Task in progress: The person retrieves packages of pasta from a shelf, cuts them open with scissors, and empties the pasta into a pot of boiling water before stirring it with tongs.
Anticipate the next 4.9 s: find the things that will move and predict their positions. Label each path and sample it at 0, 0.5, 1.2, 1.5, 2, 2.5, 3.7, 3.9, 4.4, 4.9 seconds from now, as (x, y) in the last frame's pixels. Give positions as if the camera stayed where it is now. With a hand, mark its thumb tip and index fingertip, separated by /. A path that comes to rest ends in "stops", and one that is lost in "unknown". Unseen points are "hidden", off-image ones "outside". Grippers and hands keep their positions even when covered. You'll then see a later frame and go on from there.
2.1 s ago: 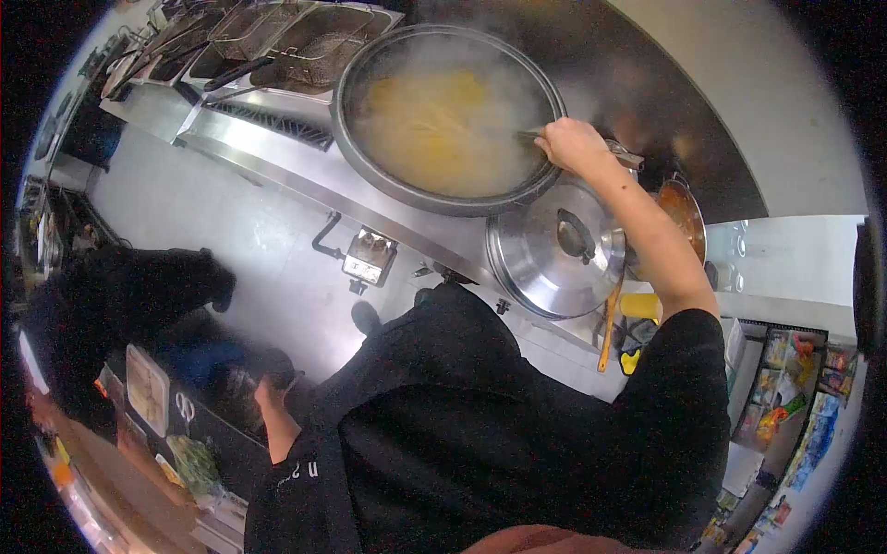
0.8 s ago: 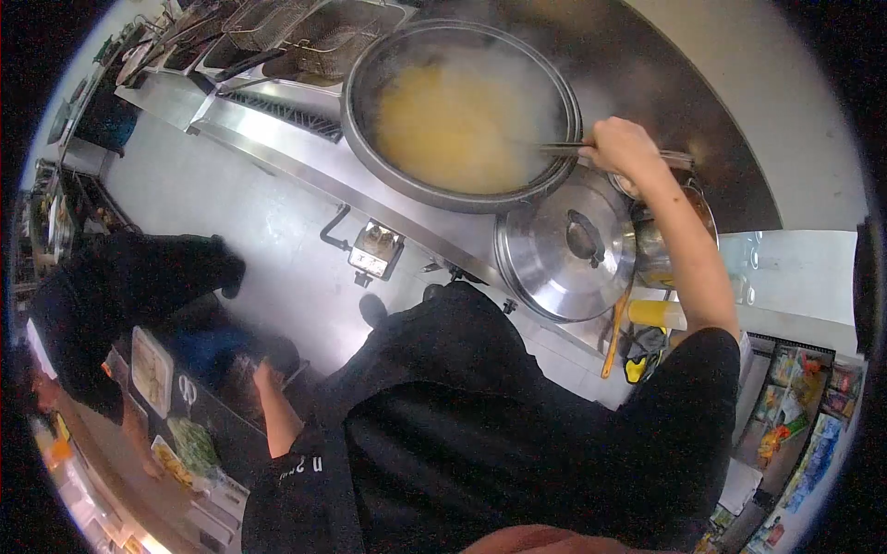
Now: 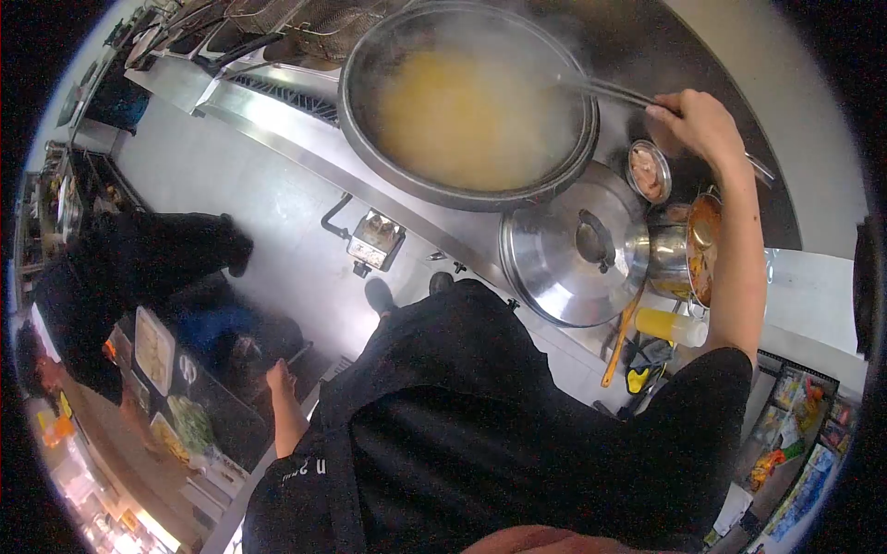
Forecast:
long metal tongs: (661, 108) (658, 106) (585, 88) (579, 78) (653, 240) (641, 231) (632, 207) (629, 233) stops
left hand: (279, 356)/(282, 365) (280, 344)/(281, 348) (278, 349)/(276, 354) (275, 354)/(274, 356) (267, 340)/(261, 339) (303, 312)/(293, 304) (317, 371)/(318, 367) (294, 367)/(292, 372) (259, 365)/(247, 362) (165, 323)/(188, 303)
right hand: (654, 113)/(663, 106) (653, 110)/(666, 98) (555, 81)/(577, 85) (571, 83)/(588, 83) (654, 279)/(665, 274) (642, 266)/(653, 265) (651, 235)/(657, 228) (659, 226)/(665, 215) (513, 216)/(522, 194) (170, 413)/(150, 407)

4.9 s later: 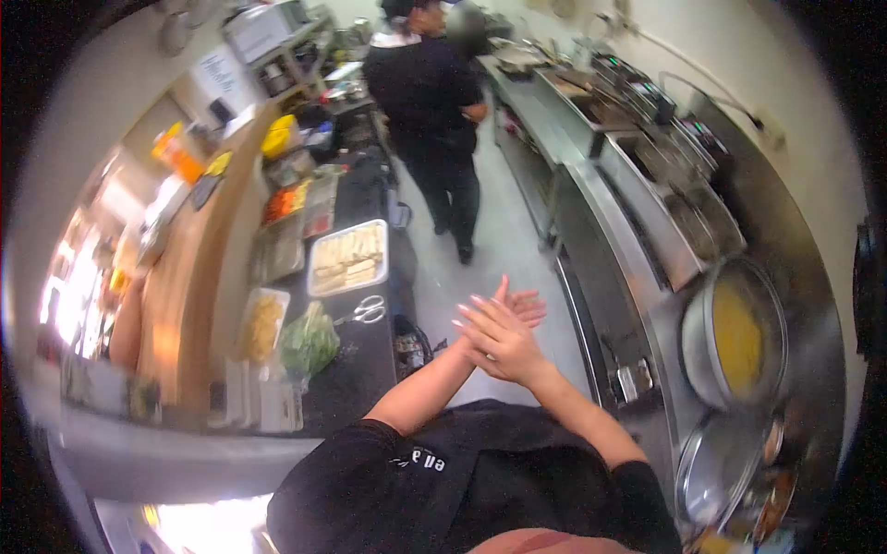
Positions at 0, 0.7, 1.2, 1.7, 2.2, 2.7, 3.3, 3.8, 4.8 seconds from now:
left hand: (508, 281)/(532, 292) (533, 210)/(564, 225) (522, 189)/(536, 201) (510, 195)/(500, 187) (469, 163)/(452, 157) (358, 120)/(337, 120) (300, 83)/(284, 84) (272, 89)/(259, 88) (360, 44)/(350, 39)
right hand: (476, 346)/(469, 319) (528, 251)/(524, 230) (544, 249)/(548, 245) (579, 277)/(580, 264) (524, 196)/(526, 200) (447, 103)/(448, 106) (382, 59)/(381, 62) (373, 67)/(374, 70) (408, 6)/(409, 7)

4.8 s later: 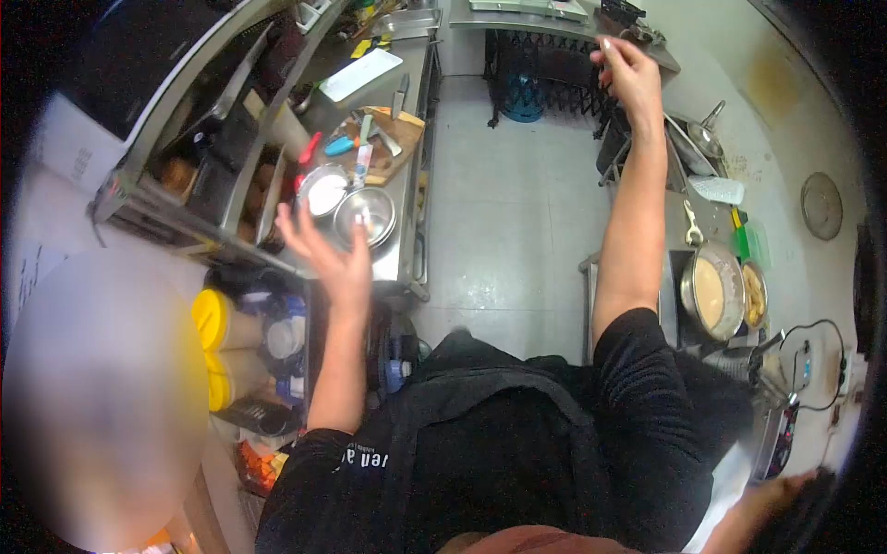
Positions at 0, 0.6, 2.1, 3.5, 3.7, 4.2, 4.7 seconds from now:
yellow tub with green lid: hidden outside outside outside outside (431, 84) (386, 430)
left hand: (359, 220)/(310, 199) (408, 43)/(380, 28) (376, 3)/(369, 6) (372, 5)/(370, 16) (391, 10)/(372, 29) (428, 101)/(407, 129) (430, 450)/(412, 474)
right hand: (609, 46)/(602, 43) (615, 86)/(621, 89) (366, 6)/outside outside outside/(380, 6) (423, 80)/(410, 105) (350, 379)/(372, 422)

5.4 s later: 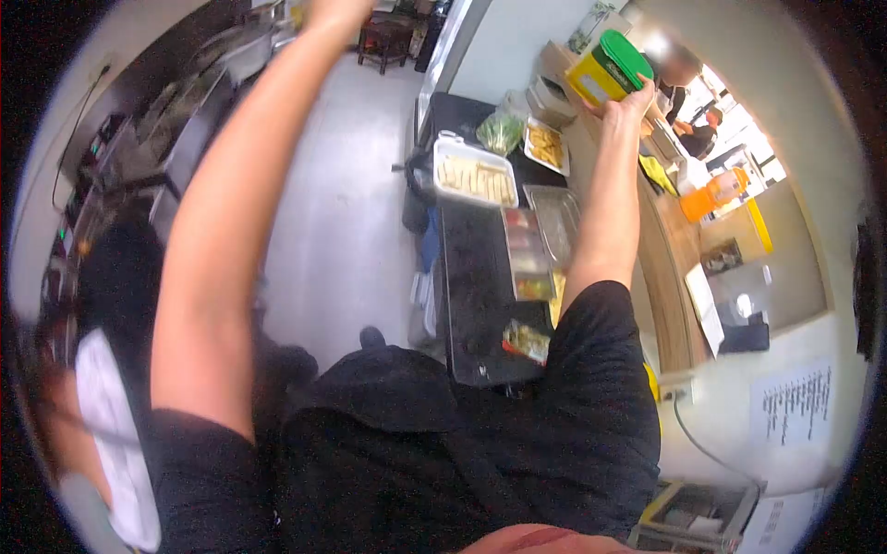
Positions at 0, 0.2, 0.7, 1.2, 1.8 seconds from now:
yellow tub with green lid: (608, 72) (634, 80) (624, 95) (588, 52) outside
left hand: outside outside outside (359, 6)/(350, 4) outside
right hand: (641, 73)/(623, 63) (646, 75)/(642, 76) (643, 87)/(645, 93) (596, 47)/(600, 50) outside

